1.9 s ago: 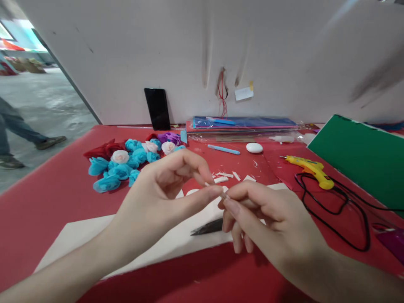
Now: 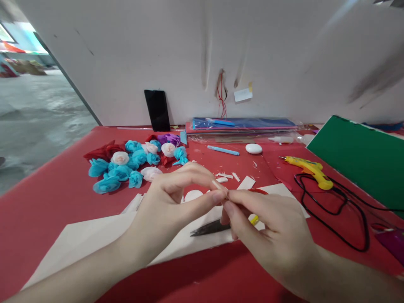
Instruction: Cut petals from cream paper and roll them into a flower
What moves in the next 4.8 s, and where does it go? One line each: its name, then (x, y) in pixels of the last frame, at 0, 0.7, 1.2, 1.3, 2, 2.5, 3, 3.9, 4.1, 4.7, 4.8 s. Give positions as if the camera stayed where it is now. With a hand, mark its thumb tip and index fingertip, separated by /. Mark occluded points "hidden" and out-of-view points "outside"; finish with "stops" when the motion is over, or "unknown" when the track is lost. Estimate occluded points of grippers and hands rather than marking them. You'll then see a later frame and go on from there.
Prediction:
rolled cream paper flower core: (220, 187) (215, 193) (222, 196) (221, 197) (217, 194) (218, 181) (238, 177) stops
cream paper petal: hidden hidden hidden hidden hidden hidden hidden (228, 190) (228, 190) (224, 185) (223, 184)
left hand: (220, 193)/(223, 201) (220, 194)/(218, 202) (218, 193)/(222, 208) (213, 191)/(219, 198) (213, 195)/(220, 198) (207, 175)/(208, 180) (222, 191)/(228, 194) (223, 189)/(228, 190) (224, 188)/(229, 188) (219, 181)/(222, 182) (220, 180)/(221, 180)
right hand: (226, 208)/(223, 224) (225, 207)/(227, 233) (236, 207)/(229, 223) (236, 206)/(230, 223) (228, 200)/(223, 215) (228, 190)/(229, 208) (239, 182)/(243, 192) (241, 183)/(244, 191) (240, 182)/(241, 190) (237, 185)/(233, 190) (235, 187)/(233, 192)

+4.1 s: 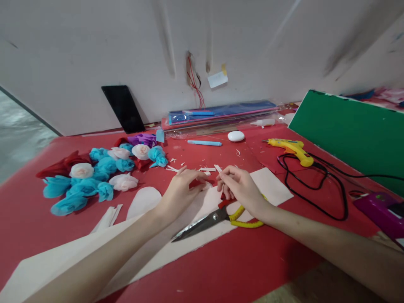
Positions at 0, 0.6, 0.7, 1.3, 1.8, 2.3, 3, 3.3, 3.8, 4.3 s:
rolled cream paper flower core: (218, 169) (217, 169) (217, 169) (215, 169) (182, 181) (186, 163) (186, 166) (189, 167) (181, 171) (186, 170)
cream paper petal: (208, 185) (203, 181) (202, 180) (202, 174) (171, 157) (181, 159) (181, 161) (181, 164) (177, 164) (181, 165)
left hand: (204, 184)/(209, 183) (197, 177)/(201, 178) (198, 176)/(200, 176) (198, 170)/(196, 168) (165, 152)/(163, 139) (180, 164)/(193, 164) (185, 170)/(190, 179) (185, 168)/(188, 179) (177, 163)/(176, 171) (184, 163)/(186, 171)
right hand: (220, 175)/(221, 183) (217, 178)/(213, 184) (215, 180)/(214, 186) (218, 174)/(212, 183) (190, 186)/(174, 202) (197, 173)/(174, 184) (192, 173)/(175, 185) (189, 173)/(186, 169) (187, 185)/(182, 179) (190, 179)/(182, 189)

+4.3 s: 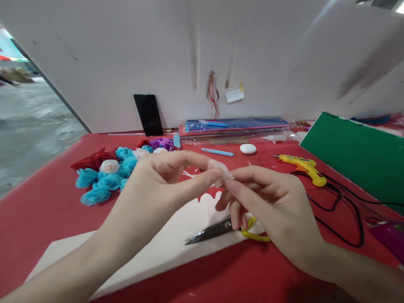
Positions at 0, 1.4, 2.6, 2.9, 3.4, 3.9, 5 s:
rolled cream paper flower core: (224, 177) (220, 175) (221, 175) (224, 168) (224, 167) (225, 167) (225, 173)
cream paper petal: (220, 173) (219, 172) (219, 172) (217, 165) (222, 167) (224, 166) (220, 169)
left hand: (222, 171)/(225, 178) (209, 179)/(222, 177) (212, 179)/(222, 180) (221, 172)/(227, 174) (220, 175)/(229, 174) (222, 174)/(231, 174) (220, 171)/(225, 177)
right hand: (227, 185)/(220, 192) (226, 187)/(220, 202) (229, 183)/(229, 187) (231, 176)/(232, 180) (231, 175)/(233, 177) (232, 175)/(233, 177) (226, 178)/(228, 183)

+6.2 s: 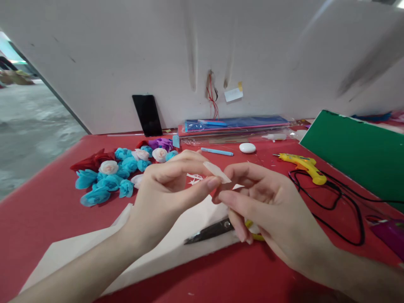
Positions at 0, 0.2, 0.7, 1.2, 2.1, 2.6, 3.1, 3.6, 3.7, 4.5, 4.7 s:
rolled cream paper flower core: (221, 177) (222, 177) (211, 191) (216, 197) (217, 201) (217, 201) (221, 210) (220, 213) (220, 213) (221, 196) (220, 186)
cream paper petal: (217, 173) (217, 173) (207, 190) (211, 197) (212, 202) (211, 202) (218, 213) (219, 216) (219, 216) (218, 196) (218, 186)
left hand: (218, 180)/(225, 187) (220, 180)/(227, 185) (211, 190)/(220, 200) (211, 193)/(227, 206) (216, 194)/(230, 210) (206, 194)/(217, 209) (209, 199)/(219, 217) (207, 201)/(216, 223) (209, 203)/(217, 223) (217, 195)/(226, 199) (215, 190)/(223, 190)
right hand: (219, 191)/(223, 186) (222, 184)/(225, 188) (220, 194)/(219, 196) (224, 197)/(226, 209) (226, 200)/(224, 213) (228, 203)/(224, 216) (225, 198)/(223, 220) (223, 207)/(225, 220) (223, 208)/(225, 221) (231, 197)/(227, 207) (232, 189)/(225, 197)

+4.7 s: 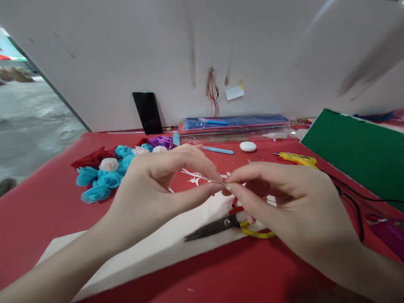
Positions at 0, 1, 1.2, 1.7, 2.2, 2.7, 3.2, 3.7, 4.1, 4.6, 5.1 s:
rolled cream paper flower core: (221, 183) (220, 184) (222, 181) (216, 193) (224, 193) (219, 195) (222, 203) (220, 203) (221, 192) (222, 179) (222, 187)
cream paper petal: (219, 183) (218, 184) (220, 181) (214, 193) (222, 193) (216, 195) (222, 204) (219, 204) (221, 192) (222, 179) (222, 187)
left hand: (216, 187)/(224, 187) (216, 188)/(224, 180) (212, 180)/(225, 176) (215, 190)/(214, 200) (214, 189)/(218, 197) (212, 188)/(220, 199) (208, 193)/(208, 209) (206, 194)/(213, 211) (217, 194)/(221, 194) (216, 181)/(220, 183) (217, 188)/(225, 192)
right hand: (233, 187)/(225, 194) (224, 189)/(222, 195) (226, 189)/(228, 195) (230, 195)/(228, 201) (231, 196)/(228, 203) (236, 193)/(232, 198) (229, 197)/(227, 207) (228, 202)/(230, 213) (230, 194)/(225, 201) (229, 188)/(223, 185) (228, 190)/(220, 198)

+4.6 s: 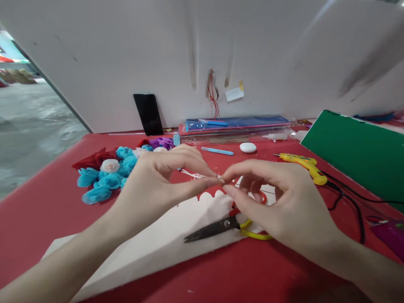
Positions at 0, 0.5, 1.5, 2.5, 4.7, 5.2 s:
rolled cream paper flower core: (221, 180) (222, 189) (223, 181) (217, 179) (231, 149) (228, 154)
cream paper petal: (221, 180) (222, 189) (223, 181) (217, 179) (231, 149) (228, 154)
left hand: (215, 182)/(219, 185) (217, 190)/(225, 194) (220, 184)/(224, 186) (211, 171)/(222, 184) unknown
right hand: (229, 189)/(222, 186) (228, 191)/(219, 199) (235, 184)/(227, 189) (224, 181)/(223, 189) (235, 155)/(238, 163) (228, 159)/(234, 167)

